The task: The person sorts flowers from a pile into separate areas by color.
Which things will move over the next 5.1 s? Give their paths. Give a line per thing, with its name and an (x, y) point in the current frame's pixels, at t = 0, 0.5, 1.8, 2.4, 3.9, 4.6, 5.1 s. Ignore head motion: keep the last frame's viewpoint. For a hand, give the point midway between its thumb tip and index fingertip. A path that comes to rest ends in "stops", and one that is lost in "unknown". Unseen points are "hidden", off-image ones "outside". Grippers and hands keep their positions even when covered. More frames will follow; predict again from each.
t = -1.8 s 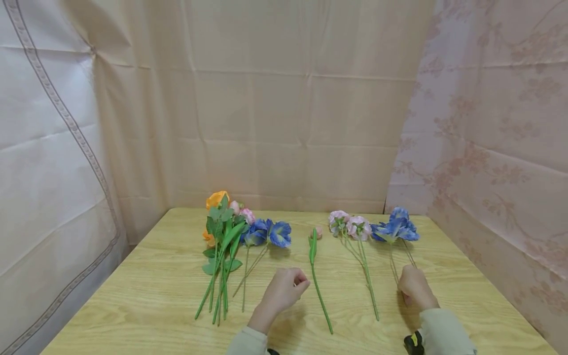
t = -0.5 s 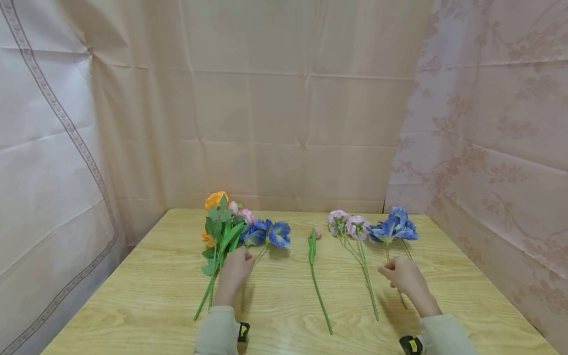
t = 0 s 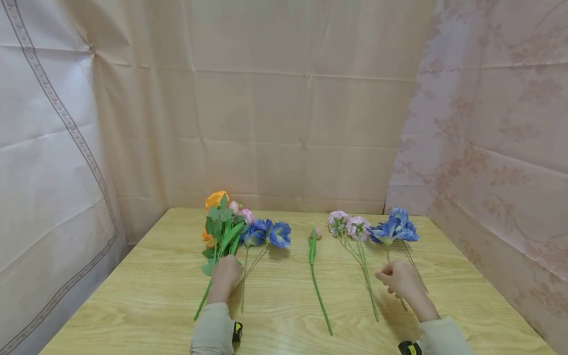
pink tulip: hidden hidden (235, 241) (234, 239) (256, 236) (294, 246) (313, 258)
pink peony spray with bud: (233, 242) (233, 242) (231, 233) (227, 230) (233, 250) stops
left hand: (240, 267) (238, 270) (238, 261) (237, 257) (260, 252) (296, 267) (316, 278)
right hand: (379, 277) (377, 279) (373, 284) (371, 286) (365, 289) (335, 291) (313, 301)

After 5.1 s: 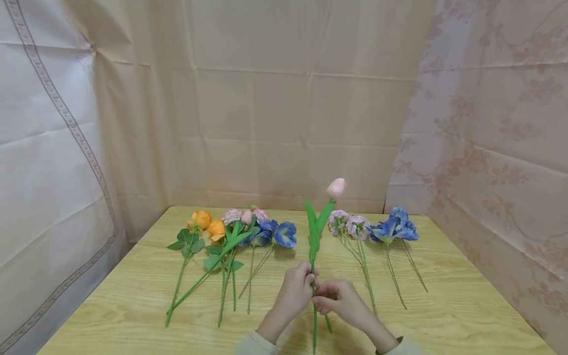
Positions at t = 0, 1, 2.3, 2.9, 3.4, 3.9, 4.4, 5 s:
pink tulip: (313, 256) (319, 261) (320, 270) stops
left hand: (316, 276) (321, 281) (322, 291) (323, 294) (324, 295) (316, 289) (262, 260) (209, 274)
right hand: (313, 299) (320, 286) (325, 295) (326, 296) (326, 296) (326, 297) (326, 300) (325, 301)

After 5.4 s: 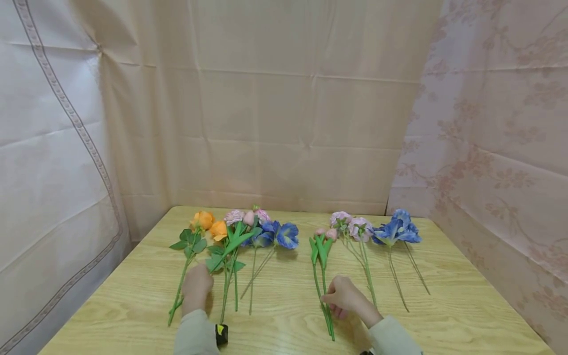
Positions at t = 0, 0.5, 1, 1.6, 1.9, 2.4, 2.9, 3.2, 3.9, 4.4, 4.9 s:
pink tulip: (221, 260) (220, 261) (218, 254) (221, 245) (230, 241) (251, 238) (279, 241) (299, 245) (310, 252) (316, 251) (322, 249)
left hand: (208, 280) (208, 280) (206, 275) (214, 262) (225, 259) (249, 259) (278, 271) (293, 279) (307, 286) (311, 284) (312, 281)
right hand: (326, 303) (327, 303) (326, 304) (326, 304) (326, 302) (322, 299) (312, 296) (305, 296) (298, 306) (300, 302) (307, 296)

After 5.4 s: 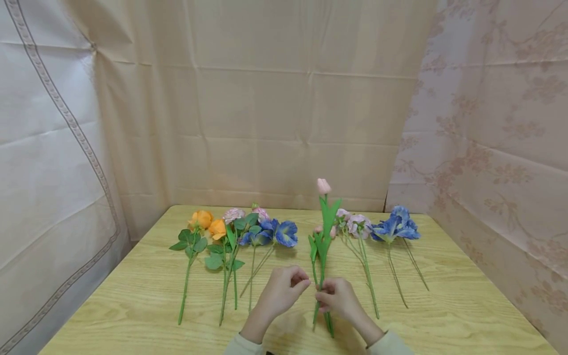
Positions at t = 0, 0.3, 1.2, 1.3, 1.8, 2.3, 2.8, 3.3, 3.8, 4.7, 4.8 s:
pink tulip: (323, 255) (325, 263) (310, 275) stops
left hand: (312, 282) (312, 282) (313, 288) (313, 289) (313, 292) (304, 288) (267, 268) (234, 275) (227, 286) stops
right hand: (316, 295) (320, 298) (326, 302) (326, 303) (324, 304) (321, 305) (318, 306) stops

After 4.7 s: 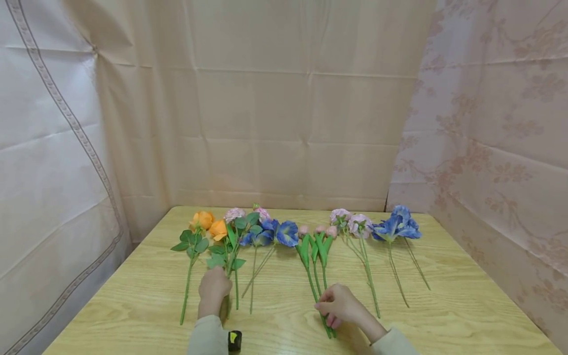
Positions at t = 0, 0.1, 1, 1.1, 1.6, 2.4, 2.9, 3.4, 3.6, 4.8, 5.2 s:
pink peony spray with bud: (236, 248) (236, 246) (230, 229) (230, 226) (247, 218) (297, 223) (312, 227) (316, 231) (326, 230) (356, 244) (353, 250)
left hand: (227, 283) (226, 283) (228, 271) (230, 267) (251, 266) (297, 287) (310, 289) (295, 274) (275, 267) (273, 272) (273, 274)
right hand: (316, 307) (316, 307) (316, 306) (316, 305) (316, 305) (307, 303) (304, 306) (318, 304) (326, 300) (363, 291) (365, 295)

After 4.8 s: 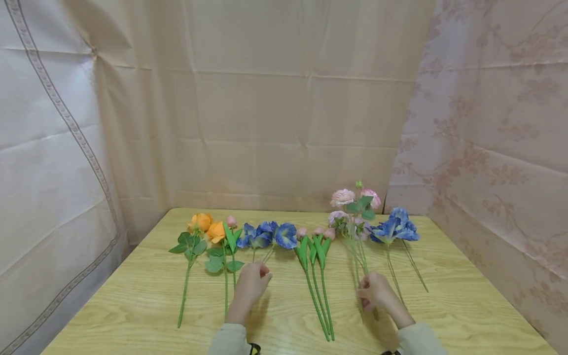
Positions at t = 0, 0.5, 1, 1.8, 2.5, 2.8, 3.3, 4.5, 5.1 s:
blue iris flower: (274, 248) (274, 248) (274, 248) (274, 248) (273, 248) (273, 248) (271, 247) (257, 225) (261, 223)
left hand: (271, 274) (272, 276) (272, 277) (266, 267) (252, 274) (251, 275) (248, 272) (245, 267) (257, 265)
right hand: (362, 293) (363, 298) (363, 299) (356, 296) (355, 296) (355, 297) (354, 298) (352, 295) (349, 295)

